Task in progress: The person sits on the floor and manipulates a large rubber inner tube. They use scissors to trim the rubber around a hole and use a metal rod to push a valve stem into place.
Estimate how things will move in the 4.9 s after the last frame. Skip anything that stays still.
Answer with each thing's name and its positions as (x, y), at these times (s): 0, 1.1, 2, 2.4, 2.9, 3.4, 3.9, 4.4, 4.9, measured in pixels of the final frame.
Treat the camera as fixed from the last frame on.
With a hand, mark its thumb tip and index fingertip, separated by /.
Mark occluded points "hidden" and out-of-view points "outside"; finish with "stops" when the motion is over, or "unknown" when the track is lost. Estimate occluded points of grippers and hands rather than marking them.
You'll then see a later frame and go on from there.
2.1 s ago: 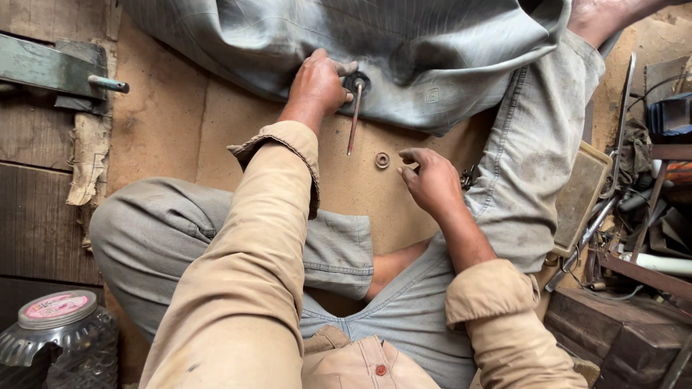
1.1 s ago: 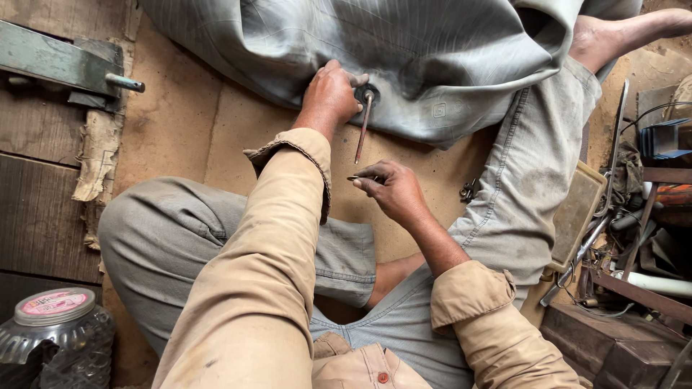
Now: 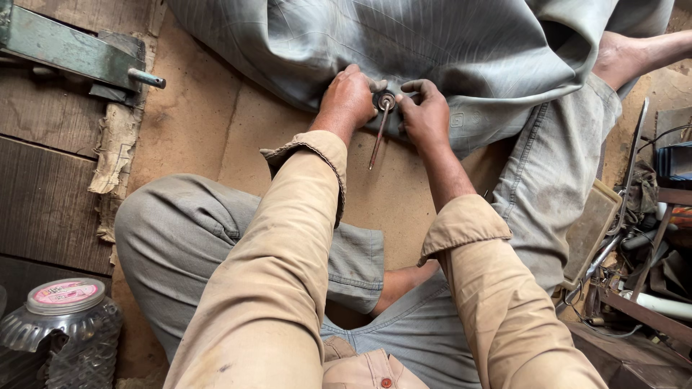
small metal nut: hidden hidden hidden hidden hidden (385, 165) (372, 161) (381, 130) (388, 105)
left hand: (376, 112)/(382, 86) (391, 106)/(380, 90) (386, 113)/(388, 81) (384, 119)/(386, 79) (386, 112)/(389, 79) (383, 114)/(390, 77) (382, 117)/(387, 77) (380, 116)/(388, 78) (377, 121)/(390, 78)
right hand: (399, 98)/(402, 94) (446, 121)/(440, 110) (477, 192)/(477, 196) (477, 198)/(477, 190) (477, 196)/(478, 193) (383, 169)/(388, 164) (370, 161)/(377, 156) (379, 130)/(388, 129) (394, 115)/(396, 98)

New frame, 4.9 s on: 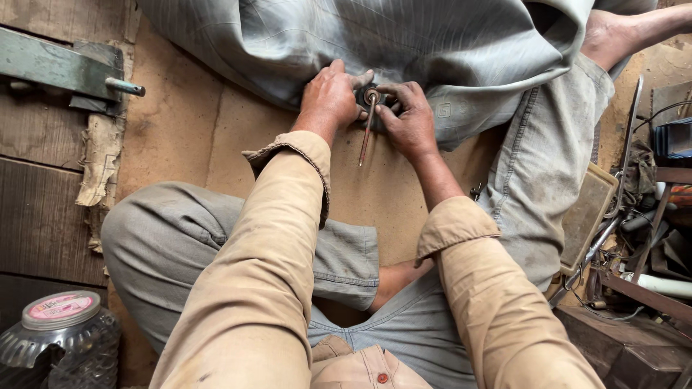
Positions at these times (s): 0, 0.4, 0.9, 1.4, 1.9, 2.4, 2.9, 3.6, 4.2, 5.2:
left hand: (363, 117)/(373, 72) (365, 117)/(373, 72) (354, 104)/(374, 72) (359, 99)/(372, 74) (353, 101)/(372, 75) (364, 94)/(371, 76) (361, 96)/(370, 77) (363, 115)/(372, 71) (365, 116)/(371, 74) (358, 96)/(373, 73)
right hand: (380, 110)/(381, 93) (378, 103)/(375, 92) (370, 97)/(383, 96) (368, 96)/(379, 99) (367, 98)/(378, 102) (369, 96)/(380, 104) (368, 97)/(376, 103) (378, 105)/(374, 87) (374, 102)/(371, 91) (365, 94)/(379, 94)

